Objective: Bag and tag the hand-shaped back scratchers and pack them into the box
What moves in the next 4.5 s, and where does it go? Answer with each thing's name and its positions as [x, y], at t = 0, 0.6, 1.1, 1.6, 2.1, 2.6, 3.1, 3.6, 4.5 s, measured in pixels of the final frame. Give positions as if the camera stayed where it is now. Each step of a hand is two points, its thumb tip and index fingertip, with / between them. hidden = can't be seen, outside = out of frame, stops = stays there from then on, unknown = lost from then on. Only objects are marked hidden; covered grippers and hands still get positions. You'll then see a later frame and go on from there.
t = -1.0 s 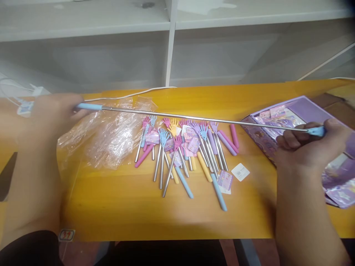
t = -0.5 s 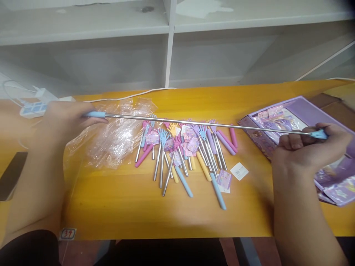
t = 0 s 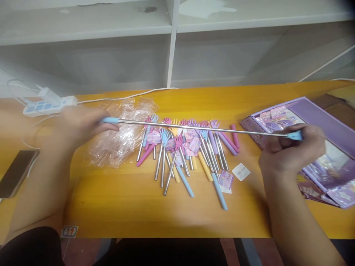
blue telescopic hand-shaped back scratcher: [197, 128] [200, 141] [190, 165] [177, 170] [177, 175] [182, 165] [191, 152] [193, 145] [216, 128]
left hand: [116, 126]/[102, 122] [141, 143]/[131, 140] [165, 167]/[158, 162] [170, 174]/[164, 167] [169, 176]/[166, 174] [162, 164]/[161, 162] [154, 153]/[156, 150] [143, 143]/[141, 143] [119, 120]/[119, 117]
right hand: [302, 135]/[298, 134] [291, 138]/[277, 139] [225, 165]/[219, 161] [200, 176]/[195, 168] [194, 173]/[200, 179] [212, 157]/[219, 171] [239, 145]/[247, 160] [256, 138]/[267, 154] unknown

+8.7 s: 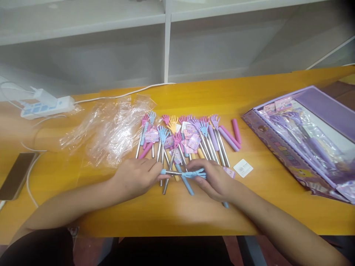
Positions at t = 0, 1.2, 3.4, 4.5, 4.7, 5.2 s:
blue telescopic hand-shaped back scratcher: [173, 173] [187, 146] [213, 120] [200, 135] [207, 137] [199, 142]
left hand: [169, 175]/[153, 174] [144, 146]/[143, 147] [100, 112]/[96, 112] unknown
right hand: [194, 177]/[187, 169] [242, 143]/[247, 158] unknown

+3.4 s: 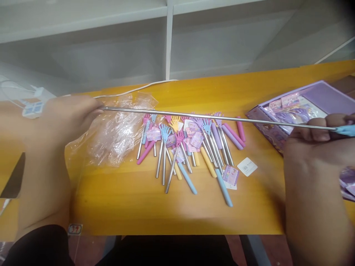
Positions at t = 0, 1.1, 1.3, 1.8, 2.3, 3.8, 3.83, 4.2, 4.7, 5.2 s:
blue telescopic hand-shaped back scratcher: [216, 117] [203, 133] [210, 135] [202, 140] [194, 148] [198, 163] [198, 164] [204, 169] [221, 156] [226, 157]
long clear plastic bag with hang tab: hidden hidden hidden hidden hidden hidden hidden [131, 126] [132, 124] [141, 136]

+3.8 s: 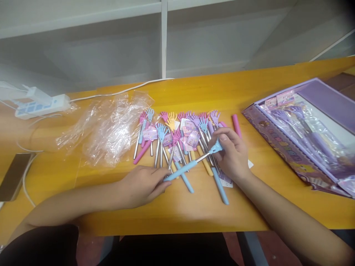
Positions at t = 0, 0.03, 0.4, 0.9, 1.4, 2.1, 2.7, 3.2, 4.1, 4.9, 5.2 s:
blue telescopic hand-shaped back scratcher: [194, 163] [194, 163] [200, 168] [217, 155] [222, 155] [192, 161] [195, 157] [190, 162] [201, 155] [204, 176] [203, 179]
long clear plastic bag with hang tab: hidden hidden [127, 126] [127, 124] [136, 136] [170, 134] [173, 123] [162, 123] [159, 125] [136, 116] [135, 121]
left hand: [168, 184]/[169, 181] [168, 184]/[169, 181] [171, 188]/[169, 181] [130, 145]/[134, 144] [135, 158]/[140, 148] [168, 140]/[164, 141] [171, 153]/[170, 151] [176, 158]/[175, 146] [176, 164]/[178, 143] [176, 166]/[175, 146] [179, 169]/[176, 153]
right hand: [219, 134]/[213, 136] [219, 135]/[212, 135] [203, 156]/[196, 164] [218, 140]/[210, 154] [225, 135]/[215, 151] [177, 152]/[182, 153] [188, 140]/[181, 142] [174, 162]/[174, 151] [197, 133]/[190, 140] [184, 167]/[170, 162] [183, 163]/[173, 162]

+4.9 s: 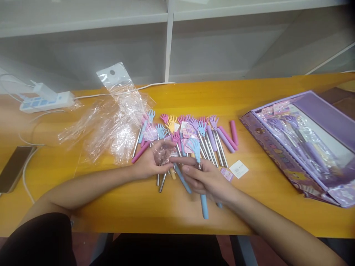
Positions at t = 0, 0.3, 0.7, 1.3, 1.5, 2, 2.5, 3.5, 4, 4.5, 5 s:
blue telescopic hand-shaped back scratcher: [200, 177] [199, 180] [196, 175] [201, 172] [200, 170] [197, 170] [198, 169] [203, 171] [217, 160] [220, 146] [209, 148]
long clear plastic bag with hang tab: [139, 116] [138, 121] [97, 161] [115, 198] [109, 198] [113, 204] [117, 198] [126, 173] [128, 154] [129, 146] [132, 141]
left hand: [174, 167]/[174, 147] [176, 170]/[175, 154] [180, 184]/[179, 162] [176, 182]/[176, 159] [175, 183]/[178, 156] [177, 182]/[183, 153] [174, 175]/[181, 147] [176, 177]/[182, 156] [174, 165]/[174, 148] [167, 153]/[168, 144] [164, 146]/[165, 140]
right hand: [181, 167]/[168, 162] [180, 164]/[171, 163] [174, 165]/[175, 168] [181, 161]/[182, 163] [178, 163]/[180, 163] [177, 165]/[178, 161] [179, 165]/[175, 157] [184, 157]/[186, 162] [214, 143]/[209, 147] [221, 133]/[208, 144] [205, 149]/[196, 146]

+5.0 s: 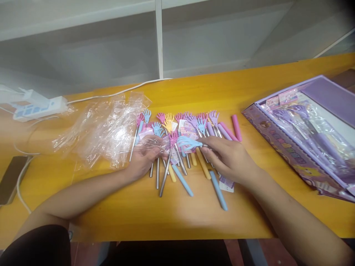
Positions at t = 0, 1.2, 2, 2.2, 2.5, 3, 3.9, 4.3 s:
blue telescopic hand-shaped back scratcher: [209, 148] [197, 154] [185, 162] [181, 163] [173, 154] [167, 160] [169, 164] [169, 165]
long clear plastic bag with hang tab: [125, 146] [122, 148] [120, 125] [118, 118] [127, 122] [136, 123] [144, 126] [147, 127]
left hand: [160, 148]/[161, 142] [167, 159]/[164, 144] [172, 162]/[169, 150] [170, 157]/[167, 153] [157, 144]/[154, 144] [153, 141]/[159, 140] [157, 144]/[161, 154] [163, 151]/[167, 158]
right hand: [204, 149]/[195, 145] [194, 154]/[188, 150] [182, 164]/[179, 164] [181, 168]/[176, 161] [190, 172]/[179, 155] [186, 202]/[175, 183] [184, 214]/[178, 198] [188, 209]/[175, 195]

